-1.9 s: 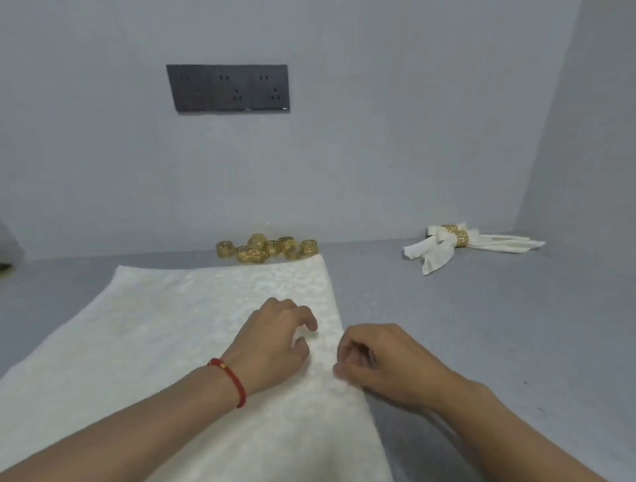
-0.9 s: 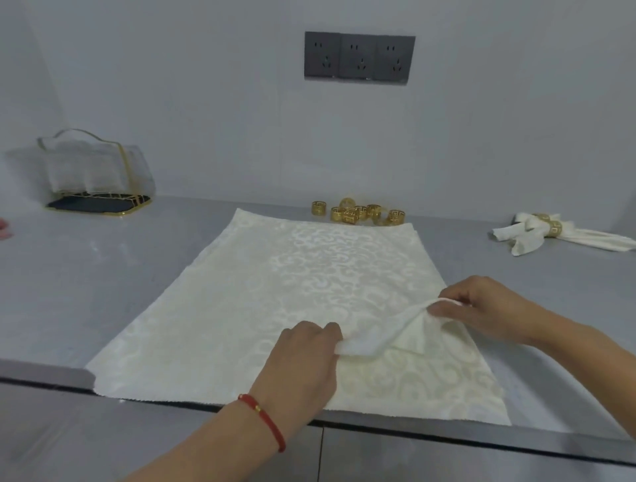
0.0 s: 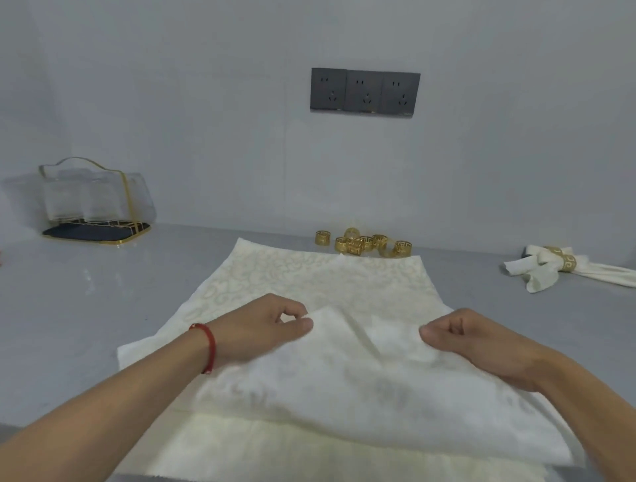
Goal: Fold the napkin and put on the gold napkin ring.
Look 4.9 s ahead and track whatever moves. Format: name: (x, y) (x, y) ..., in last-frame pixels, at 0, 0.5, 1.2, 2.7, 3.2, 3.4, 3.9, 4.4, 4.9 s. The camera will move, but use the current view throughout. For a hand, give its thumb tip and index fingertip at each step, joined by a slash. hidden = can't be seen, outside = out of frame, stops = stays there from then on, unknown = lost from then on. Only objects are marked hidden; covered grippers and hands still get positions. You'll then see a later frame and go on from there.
cream patterned cloth napkin: (338, 358) (338, 332) (345, 340) (339, 347) (340, 342) (338, 341) (340, 341) stops
left hand: (315, 318)/(292, 337) (314, 271)/(313, 258) (343, 285)/(346, 275) (341, 277)/(352, 271) (333, 259)/(337, 264) (335, 260)/(338, 262) (332, 262)/(336, 268) (327, 263)/(335, 264) (327, 266)/(336, 263)
right hand: (417, 328)/(462, 347) (365, 293)/(357, 292) (358, 275)/(353, 279) (355, 267)/(345, 269) (354, 260)/(349, 249) (355, 264)/(347, 263) (356, 265)/(351, 269) stops

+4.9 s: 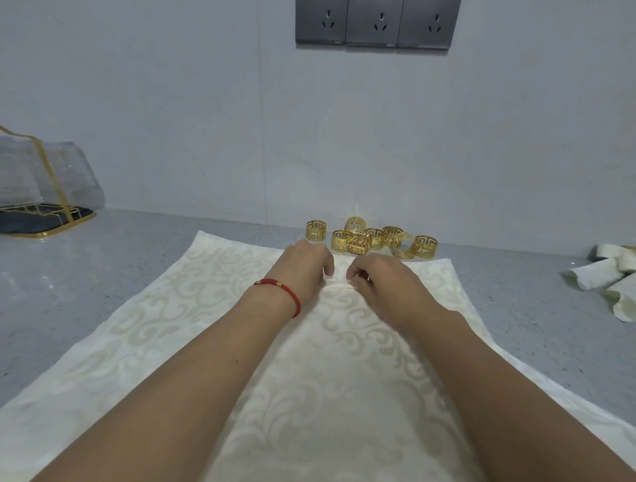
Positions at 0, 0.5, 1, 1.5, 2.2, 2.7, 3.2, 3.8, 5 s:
cream patterned cloth napkin: (338, 378) (337, 381) (338, 378) (343, 377) (345, 387) (340, 384) (339, 391) (341, 392) (340, 385)
left hand: (317, 274)/(329, 269) (308, 273)/(326, 279) (312, 281)/(321, 283) (299, 288)/(317, 289) (285, 296)/(305, 295) (291, 301)/(301, 303) (283, 303)/(298, 298) (268, 316)/(291, 326) (284, 321)/(295, 317)
right hand: (356, 274)/(351, 281) (369, 286)/(356, 288) (363, 293)/(362, 293) (365, 291)/(364, 296) (396, 313)/(374, 313) (380, 308)/(380, 310) (389, 322)/(384, 317) (394, 334)/(395, 339) (397, 335)/(394, 333)

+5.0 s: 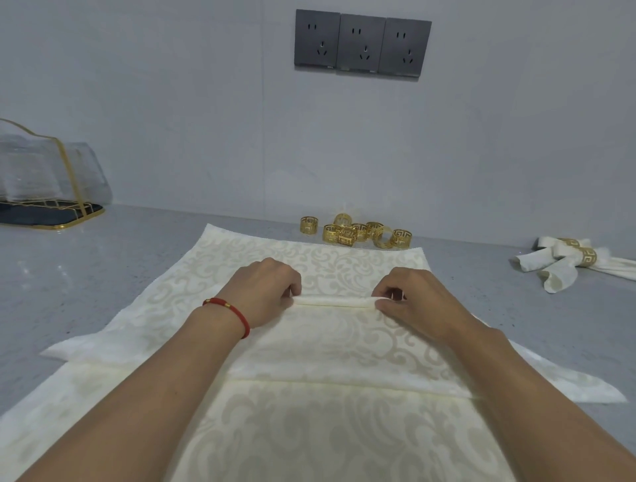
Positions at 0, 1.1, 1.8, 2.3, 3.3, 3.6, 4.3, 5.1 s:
cream patterned cloth napkin: (335, 340) (338, 332) (338, 326) (335, 323) (338, 318) (337, 321) (324, 327) (327, 326)
left hand: (289, 291)/(298, 289) (282, 294)/(294, 301) (269, 299)/(289, 302) (278, 290)/(287, 291) (283, 294)/(291, 300) (284, 307)/(293, 306) (307, 319)/(297, 314) (301, 318)/(306, 307)
right hand: (378, 301)/(376, 300) (388, 309)/(381, 309) (394, 311)/(382, 308) (394, 312)/(392, 310) (393, 313)/(393, 320) (388, 331)/(375, 321) (331, 350)/(329, 300) (332, 355)/(310, 314)

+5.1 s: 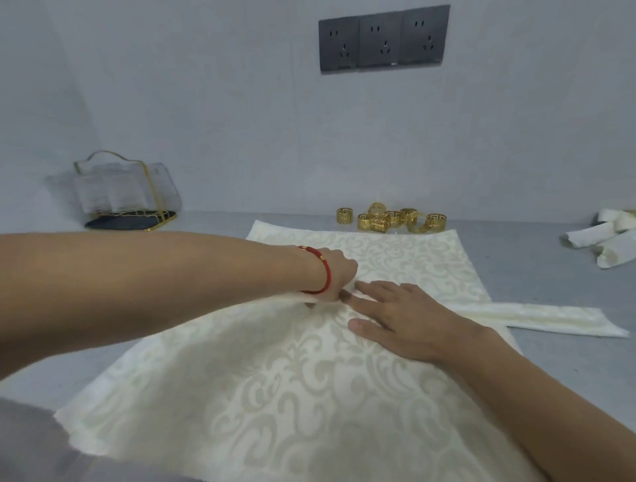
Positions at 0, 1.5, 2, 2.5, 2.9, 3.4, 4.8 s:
cream patterned cloth napkin: (353, 298) (399, 312) (373, 313) (370, 310) (365, 307) (375, 303) (345, 265)
left hand: (331, 292)/(336, 284) (357, 306)/(345, 295) (356, 306)/(348, 300) (376, 294)/(352, 302) (372, 298)/(360, 295) (372, 300)/(367, 291) (331, 263)/(325, 258)
right hand: (354, 319)/(338, 289) (416, 282)/(412, 302) (386, 306)/(405, 301) (383, 304)/(404, 297) (379, 306)/(372, 295) (381, 299)/(377, 290) (380, 226)/(382, 212)

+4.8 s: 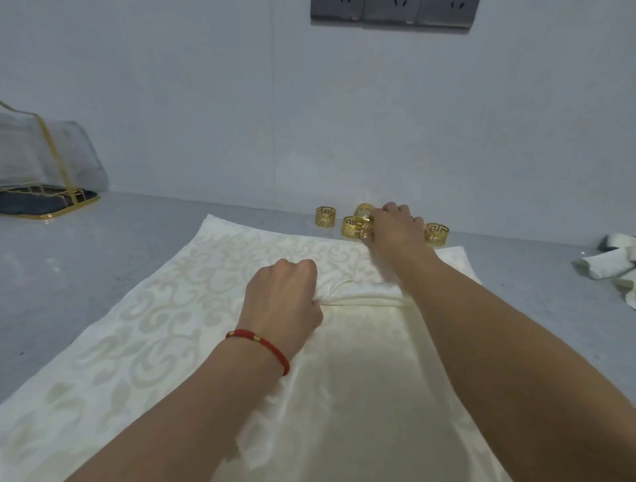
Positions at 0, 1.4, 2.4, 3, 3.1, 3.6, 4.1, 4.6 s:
cream patterned cloth napkin: (333, 293) (416, 321) (441, 309) (462, 325) (461, 321) (454, 338) (426, 347) (425, 390)
gold napkin ring: (367, 232) (494, 350) (495, 319) (530, 344) (524, 337) (507, 349) (491, 360) (504, 377)
left hand: (312, 289)/(306, 282) (338, 309)/(334, 306) (381, 319)/(374, 315) (382, 326)/(389, 333) (382, 325)/(388, 332) (382, 333)/(387, 337) (477, 370)/(454, 292) (444, 333)/(434, 309)
right hand: (371, 234)/(374, 217) (456, 361)/(463, 317) (449, 322)/(464, 318) (483, 326)/(455, 318) (471, 318)/(454, 311) (453, 331)/(442, 323) (440, 336)/(434, 342) (458, 338)/(433, 326)

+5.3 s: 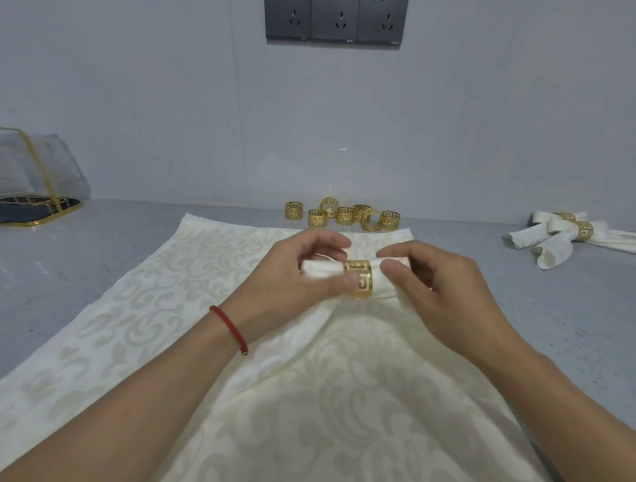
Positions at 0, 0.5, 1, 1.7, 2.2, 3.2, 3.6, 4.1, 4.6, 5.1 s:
cream patterned cloth napkin: (338, 276) (345, 281) (375, 278) (540, 278) (615, 251) (605, 247) stops
gold napkin ring: (358, 279) (364, 286) (363, 275) (557, 276) (627, 248) (620, 244) stops
cream patterned cloth napkin: (313, 358) (313, 358) (313, 358) (313, 358) (313, 358) (313, 358) (313, 358) (233, 358) (275, 389) (273, 426)
left hand: (359, 280)/(350, 248) (361, 290)/(354, 263) (357, 277)/(349, 257) (513, 279)/(503, 273) (597, 234)/(589, 230) (468, 299)/(482, 289) (334, 463)/(336, 450) (317, 429)/(297, 448) (301, 424)/(270, 475) (186, 418)/(127, 469)
right hand: (387, 260)/(377, 257) (385, 258)/(383, 257) (397, 267)/(403, 283) (583, 254)/(584, 277) outside (533, 332)/(524, 335) outside (375, 421)/(379, 388) outside (419, 435)/(494, 468)

